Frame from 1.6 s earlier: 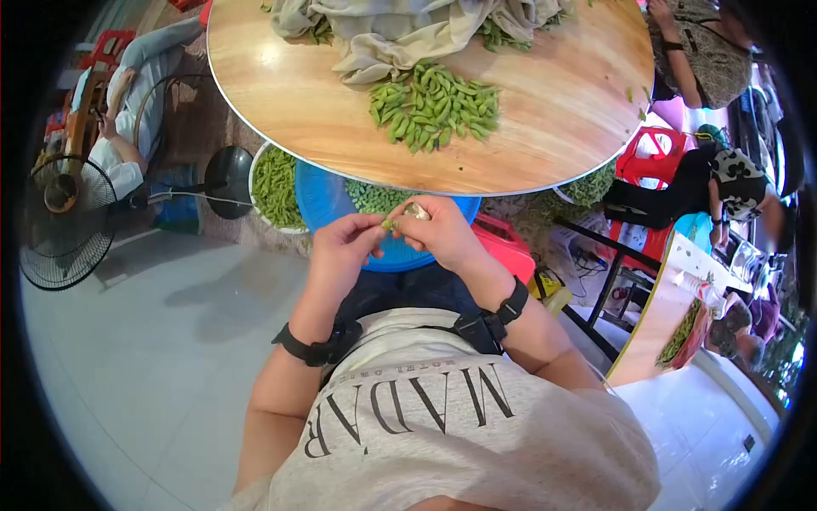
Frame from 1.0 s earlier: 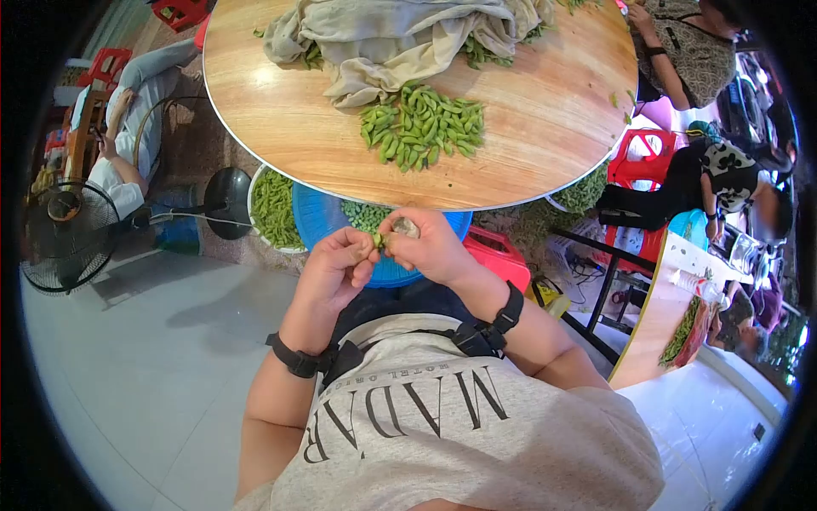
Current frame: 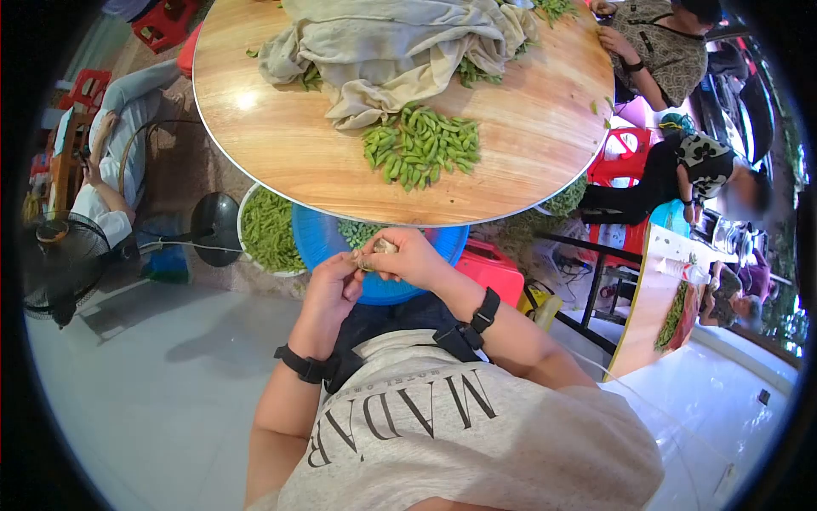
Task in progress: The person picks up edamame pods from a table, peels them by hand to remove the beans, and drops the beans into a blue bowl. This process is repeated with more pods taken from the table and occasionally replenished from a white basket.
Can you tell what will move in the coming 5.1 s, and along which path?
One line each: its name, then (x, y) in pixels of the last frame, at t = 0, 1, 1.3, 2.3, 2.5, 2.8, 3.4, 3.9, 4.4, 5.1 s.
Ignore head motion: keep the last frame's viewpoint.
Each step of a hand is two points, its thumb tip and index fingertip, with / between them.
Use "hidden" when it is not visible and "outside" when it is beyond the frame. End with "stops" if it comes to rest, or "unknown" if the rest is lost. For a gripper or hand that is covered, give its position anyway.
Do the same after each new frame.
green edamame pod: hidden (402, 178) (400, 218) (409, 239) (403, 237) (400, 248) (378, 274) hidden hidden hidden
green edamame pod: hidden hidden hidden hidden hidden hidden hidden (390, 173) (372, 230) (395, 238)
left hand: (356, 256)/(358, 261) (373, 209)/(369, 187) (400, 236)/(396, 227) (400, 235)/(405, 237) (389, 233)/(397, 240) (385, 247)/(391, 260) (371, 272)/(373, 279) (283, 251)/(273, 241) (364, 244)/(368, 223) (394, 252)/(386, 238)
right hand: (365, 261)/(369, 261) (417, 171)/(410, 172) (434, 198)/(421, 219) (418, 227)/(419, 246) (407, 242)/(412, 252) (404, 262)/(400, 241) (387, 272)/(382, 268) (384, 183)/(396, 178) (389, 230)/(386, 221) (406, 219)/(407, 249)

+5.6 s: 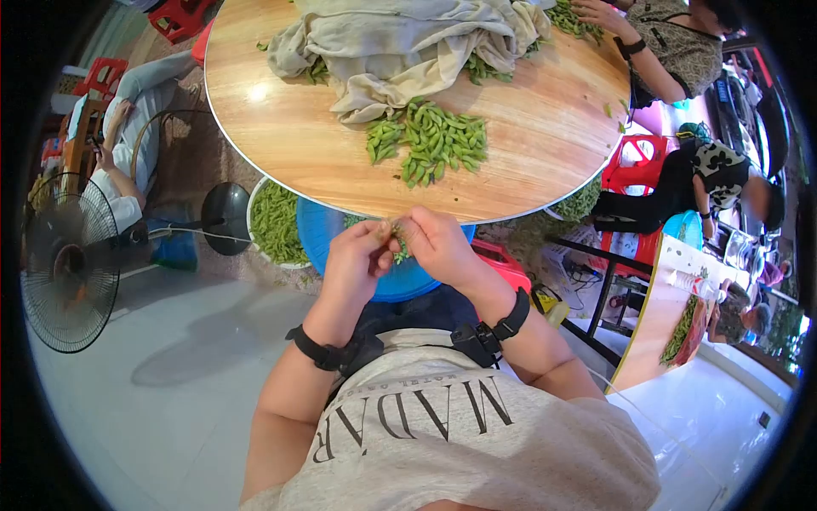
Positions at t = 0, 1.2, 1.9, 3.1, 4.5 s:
green edamame pod: (396, 231) (387, 251) (377, 255) hidden hidden
left hand: (385, 225)/(390, 231) (383, 261)/(383, 245) (368, 254)/(363, 242) (277, 253)/(274, 247) (388, 239)/(387, 218)
right hand: (402, 222)/(401, 230) (394, 250)/(389, 241) (388, 251)/(393, 239) (448, 141)/(447, 132) (418, 208)/(396, 213)

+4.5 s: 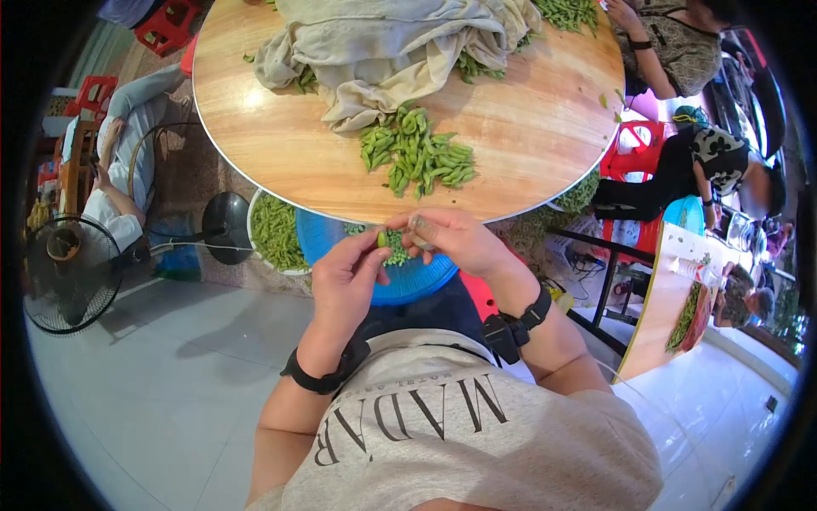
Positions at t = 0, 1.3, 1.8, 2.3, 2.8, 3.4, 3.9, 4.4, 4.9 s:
green edamame pod: (383, 239) (384, 271) hidden hidden hidden hidden hidden hidden hidden
green edamame pod: hidden hidden hidden (407, 202) (403, 226) (390, 254) (380, 259) stops
left hand: (386, 253)/(384, 231) (377, 264)/(383, 268) (288, 255)/(278, 244) (414, 214)/(407, 192) (403, 242)/(403, 218) (388, 272)/(385, 246) (374, 265)/(382, 262) (368, 260)/(373, 265) (375, 262)/(378, 261)
right hand: (414, 221)/(393, 226) (391, 275)/(393, 265) (422, 174)/(431, 169) (423, 187)/(423, 196) (417, 207)/(417, 241) (397, 238)/(396, 264) (385, 248)/(387, 267) (389, 256)/(395, 267) (393, 253)/(393, 249)

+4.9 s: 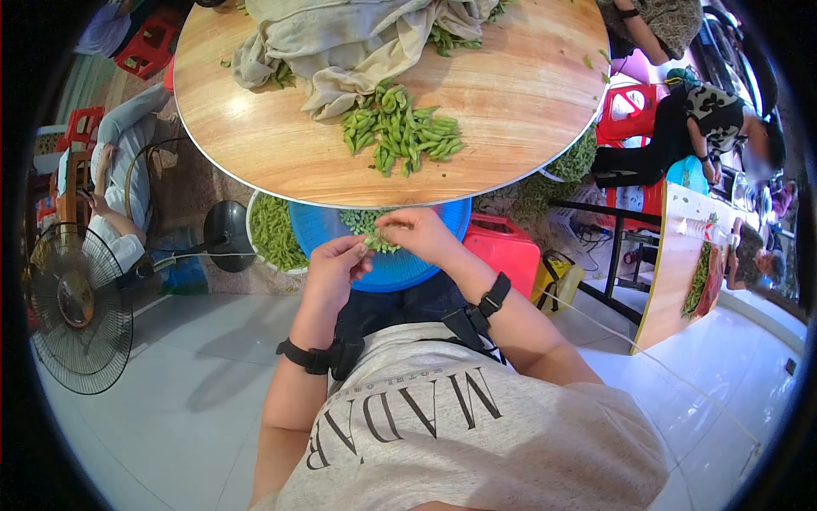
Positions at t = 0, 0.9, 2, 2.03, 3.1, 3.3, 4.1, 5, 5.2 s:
green edamame pod: (373, 240) (373, 242) (281, 249) (281, 249) hidden hidden hidden hidden hidden
green edamame pod: hidden hidden hidden hidden (360, 233) (358, 238) (376, 238) (389, 224) (384, 230)
left hand: (365, 243)/(369, 242) (371, 236)/(363, 225) (273, 240)/(271, 237) (273, 242)/(270, 240) (358, 241)/(361, 231) (360, 251)/(355, 243) (372, 242)/(373, 242) (383, 236)/(385, 223) (382, 242)/(382, 225)
right hand: (383, 232)/(383, 229) (380, 240)/(377, 236) (423, 142)/(427, 137) (425, 142)/(428, 138) (370, 213)/(371, 244) (368, 219)/(371, 251) (382, 225)/(387, 245) (394, 232)/(394, 232) (393, 234)/(393, 232)

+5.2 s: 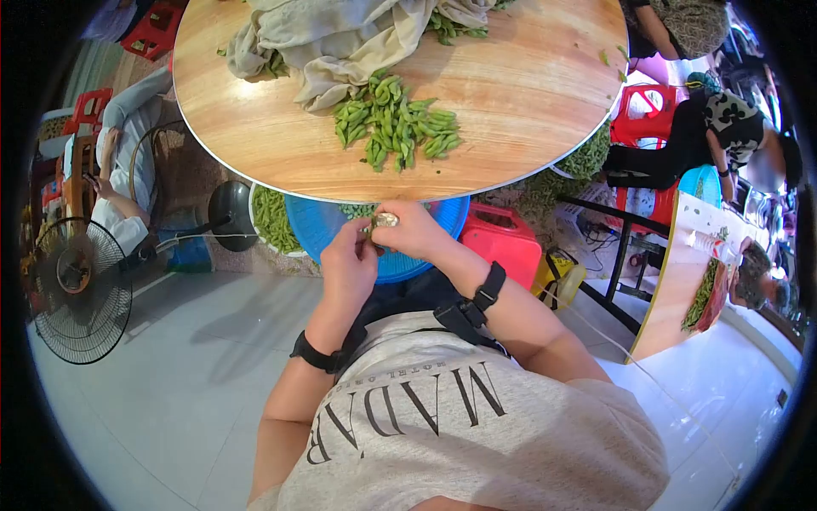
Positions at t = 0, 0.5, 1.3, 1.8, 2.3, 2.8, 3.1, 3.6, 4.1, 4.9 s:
green edamame pod: (368, 230) (378, 228) (390, 225) (382, 230) hidden hidden hidden hidden hidden hidden
green edamame pod: hidden hidden hidden hidden hidden (406, 173) (374, 214) (350, 239) (346, 241) (348, 260)
left hand: (366, 242)/(367, 225) (376, 237)/(375, 227) (387, 234)/(388, 229) (379, 222)/(382, 228) (296, 240)/(288, 226) (393, 190)/(395, 168) (380, 232)/(376, 223) (353, 256)/(348, 249) (347, 251)/(351, 252) (351, 274)/(352, 261)
right hand: (377, 235)/(378, 232) (387, 228)/(384, 228) (394, 225)/(398, 233) (391, 230)/(393, 224) (430, 140)/(436, 131) (412, 179)/(415, 180) (388, 207)/(388, 217) (363, 235)/(358, 236) (358, 240)/(354, 240) (361, 255)/(357, 258)

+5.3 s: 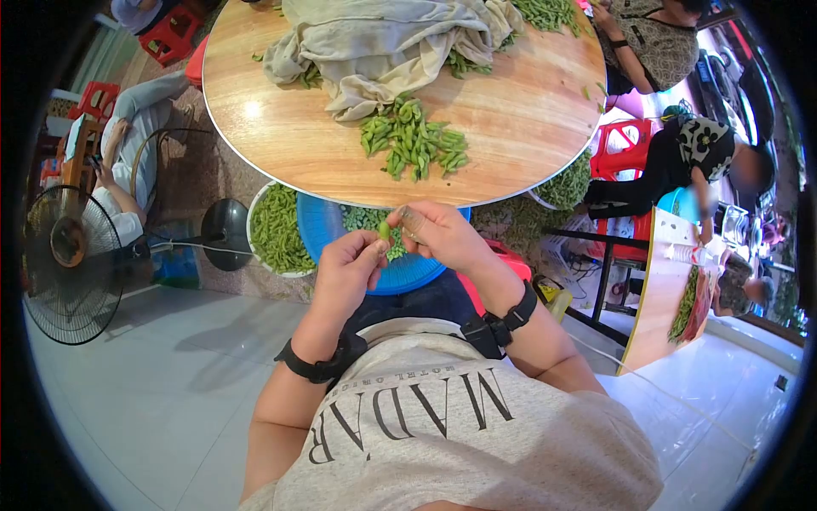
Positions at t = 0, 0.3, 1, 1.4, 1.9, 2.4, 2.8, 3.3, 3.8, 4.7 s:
green edamame pod: (384, 230) (386, 223) (373, 208) (366, 217) (365, 223) (367, 241) hidden hidden hidden hidden
green edamame pod: hidden hidden hidden hidden hidden hidden hidden hidden (432, 182) (390, 205)
left hand: (383, 242)/(389, 249) (383, 236)/(387, 246) (370, 218)/(367, 215) (361, 220)/(363, 222) (361, 231)/(363, 226) (361, 246)/(363, 230) (293, 233)/(289, 222) (338, 216)/(334, 204) (422, 187)/(420, 174) (388, 218)/(380, 216)
right hand: (402, 210)/(394, 230) (393, 207)/(390, 235) (375, 197)/(382, 211) (375, 213)/(385, 217) (371, 228)/(376, 219) (373, 250)/(378, 246) (424, 199)/(423, 197) (466, 137)/(465, 130) (444, 177)/(443, 182) (396, 190)/(398, 216)

